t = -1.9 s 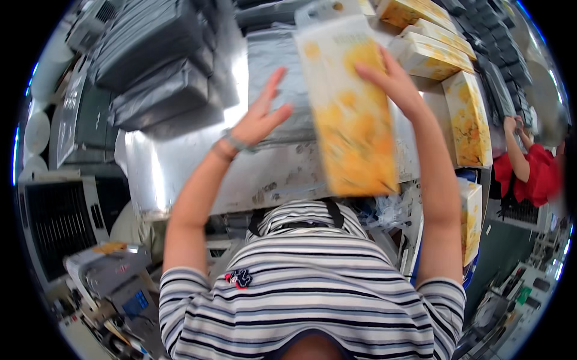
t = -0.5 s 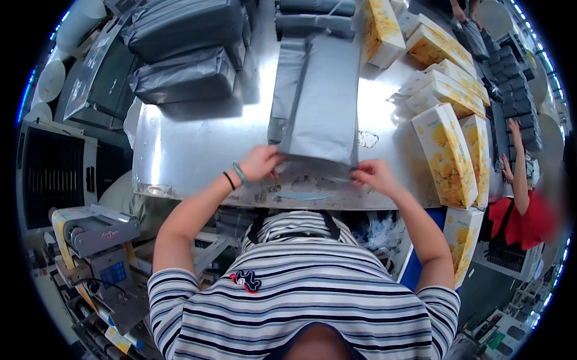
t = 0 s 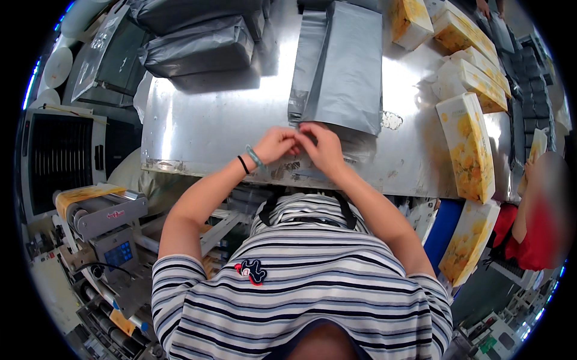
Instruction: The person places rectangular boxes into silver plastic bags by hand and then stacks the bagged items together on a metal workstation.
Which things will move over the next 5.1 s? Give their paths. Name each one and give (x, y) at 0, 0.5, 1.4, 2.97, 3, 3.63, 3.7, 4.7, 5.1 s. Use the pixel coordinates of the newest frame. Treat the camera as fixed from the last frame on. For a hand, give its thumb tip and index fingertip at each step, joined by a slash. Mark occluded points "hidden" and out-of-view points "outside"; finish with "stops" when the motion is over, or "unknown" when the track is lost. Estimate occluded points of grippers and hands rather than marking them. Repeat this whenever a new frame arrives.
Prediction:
yellow floral tissue box: (466, 147) (466, 147) (466, 147) (396, 98) (379, 90) (335, 153) (337, 154) hidden hidden
silver plastic bag: (348, 72) (343, 85) (337, 71) (178, 27) stops
silver plastic bag: hidden hidden hidden (322, 46) (322, 46) (343, 44) (344, 46) (336, 77) (332, 84)
left hand: (298, 139)/(302, 143) (284, 117)/(300, 107) (285, 87)/(269, 65) (341, 82)/(335, 61) (347, 75)/(339, 62) (305, 77)/(307, 72) (305, 73)/(306, 67) (291, 151)/(296, 153) (273, 159)/(279, 159)
right hand: (300, 134)/(302, 128) (403, 182)/(401, 165) (379, 110)/(392, 94) (406, 63)/(406, 57) (397, 51)/(396, 54) (368, 83)/(368, 84) (374, 84)/(373, 83) (317, 138)/(320, 132) (364, 192)/(360, 193)

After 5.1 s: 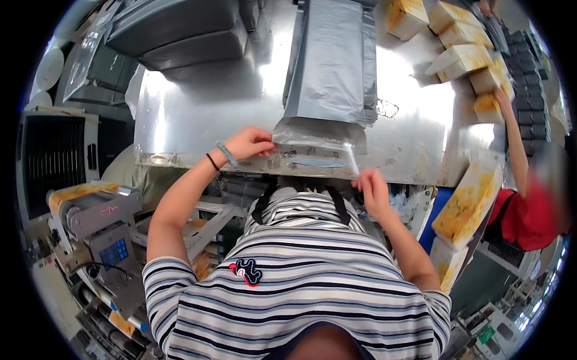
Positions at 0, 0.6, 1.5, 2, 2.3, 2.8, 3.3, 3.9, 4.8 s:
yellow floral tissue box: hidden hidden (479, 213) (475, 178) (509, 128) (323, 114) (327, 136) hidden hidden
silver plastic bag: (330, 70) (330, 68) (220, 72) (209, 64) (187, 66) stops
silver plastic bag: hidden hidden (338, 54) (338, 54) (338, 54) (338, 54) (338, 30) (326, 125) (335, 70)
left hand: (270, 145)/(276, 145) (279, 124)/(273, 125) (175, 100)/(202, 56) (188, 85)/(201, 45) (300, 101)/(322, 58) (285, 107)/(281, 92) (302, 64)/(303, 59) (275, 190)/(273, 187) (288, 134)/(292, 131)
right hand: (362, 178)/(359, 179) (366, 125)/(362, 126) (311, 133)/(308, 121) (469, 175)/(492, 152) (513, 125)/(540, 109) (350, 116)/(343, 119) (364, 71)/(361, 69) (349, 203)/(346, 199) (307, 125)/(305, 121)

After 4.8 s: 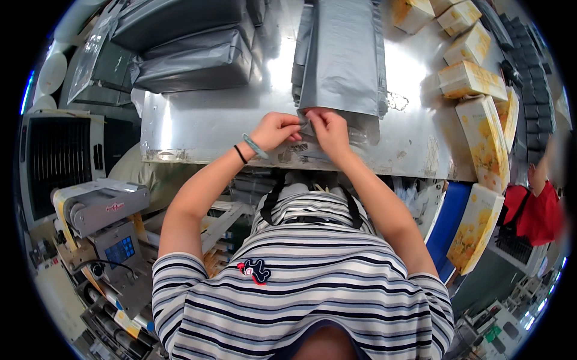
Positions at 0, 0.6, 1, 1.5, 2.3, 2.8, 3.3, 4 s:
yellow floral tissue box: hidden hidden (467, 248) (467, 248) (485, 157) (477, 114) (392, 12) (334, 101)
silver plastic bag: (343, 63) (346, 50) (335, 62) (346, 44) (167, 38) stops
silver plastic bag: hidden hidden hidden hidden (357, 30) (348, 39) (316, 34) (341, 18)
left hand: (297, 128)/(302, 126) (296, 107)/(310, 102) (298, 92)/(295, 104) (301, 84)/(314, 15) (300, 68)/(318, 35) (330, 101)/(326, 92) (332, 94)/(331, 84) (297, 107)/(290, 89)
right hand: (316, 118)/(315, 115) (379, 132)/(367, 127) (362, 108)/(361, 103) (388, 78)/(383, 66) (474, 147)/(493, 118) (474, 138)/(492, 96) outside (370, 113)/(363, 114)

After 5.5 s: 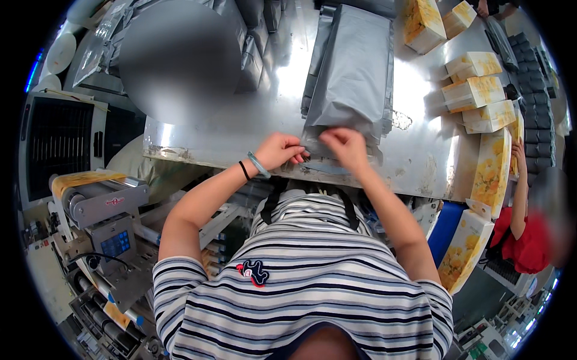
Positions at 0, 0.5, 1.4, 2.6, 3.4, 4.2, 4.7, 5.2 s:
yellow floral tissue box: (465, 250) (465, 250) (465, 250) (465, 250) (465, 250) (465, 250) (465, 250) (460, 60)
silver plastic bag: (350, 79) (353, 81) (351, 74) (191, 96) (190, 90) stops
silver plastic bag: hidden hidden hidden (350, 47) (355, 55) (357, 56) (346, 63) (346, 63)
left hand: (301, 149)/(306, 152) (289, 129)/(295, 117) (317, 83)/(308, 72) (177, 116)/(185, 81) (328, 51)/(320, 29) (337, 68)/(329, 66) (320, 108)/(337, 84) (347, 108)/(350, 76)
right hand: (323, 140)/(325, 138) (387, 242)/(384, 240) (399, 113)/(399, 104) (270, 80)/(266, 79) (369, 45)/(358, 67) (375, 86)/(364, 102) (416, 143)/(415, 128) (455, 62)/(458, 11)

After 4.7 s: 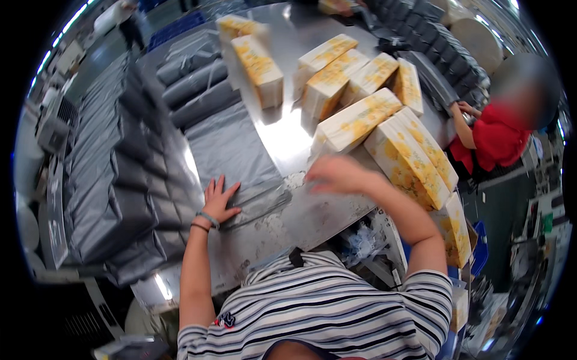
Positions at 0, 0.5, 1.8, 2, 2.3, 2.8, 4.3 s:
yellow floral tissue box: (358, 122) (277, 117) (268, 227) (282, 226) (254, 166) (267, 202) hidden
silver plastic bag: (234, 162) (234, 162) (229, 160) (300, 150) (313, 142) (269, 128) (238, 156)
left hand: (238, 211)/(238, 184) (246, 207)/(235, 179) (232, 209)/(229, 205) (259, 284)/(258, 282) (222, 197)/(219, 184) (243, 203)/(254, 197) (240, 224)/(242, 229)
right hand: (317, 189)/(309, 178) (284, 111)/(260, 60) (276, 183)/(277, 180) (315, 220)/(311, 218) (306, 196)/(311, 195) (300, 192)/(293, 184) (255, 201)/(255, 200)

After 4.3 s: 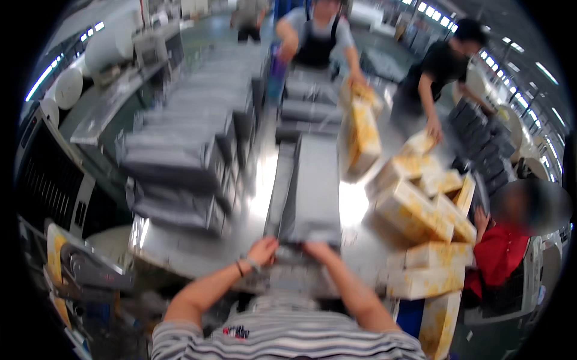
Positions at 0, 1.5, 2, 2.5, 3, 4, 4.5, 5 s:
silver plastic bag: (311, 193) (310, 201) (302, 200) (302, 207) (179, 248) (209, 153) (233, 152) (233, 152)
yellow floral tissue box: hidden hidden hidden hidden hidden (412, 306) (404, 311) (421, 255)
yellow floral tissue box: (413, 211) (413, 211) (413, 211) (413, 211) (413, 211) (413, 211) (413, 211) (414, 171)
left hand: (278, 245)/(275, 250) (271, 246)/(272, 242) (274, 221)/(267, 218) (296, 223)/(281, 196) (159, 256)/(163, 225) (184, 165)/(199, 137) (344, 275)/(366, 244) (400, 203)/(410, 188)
right hand: (300, 235)/(300, 235) (336, 260)/(335, 257) (324, 232)/(330, 224) (319, 225)/(320, 215) (253, 246)/(261, 259) (380, 269)/(381, 242) (393, 314)/(428, 292) (413, 262)/(436, 242)

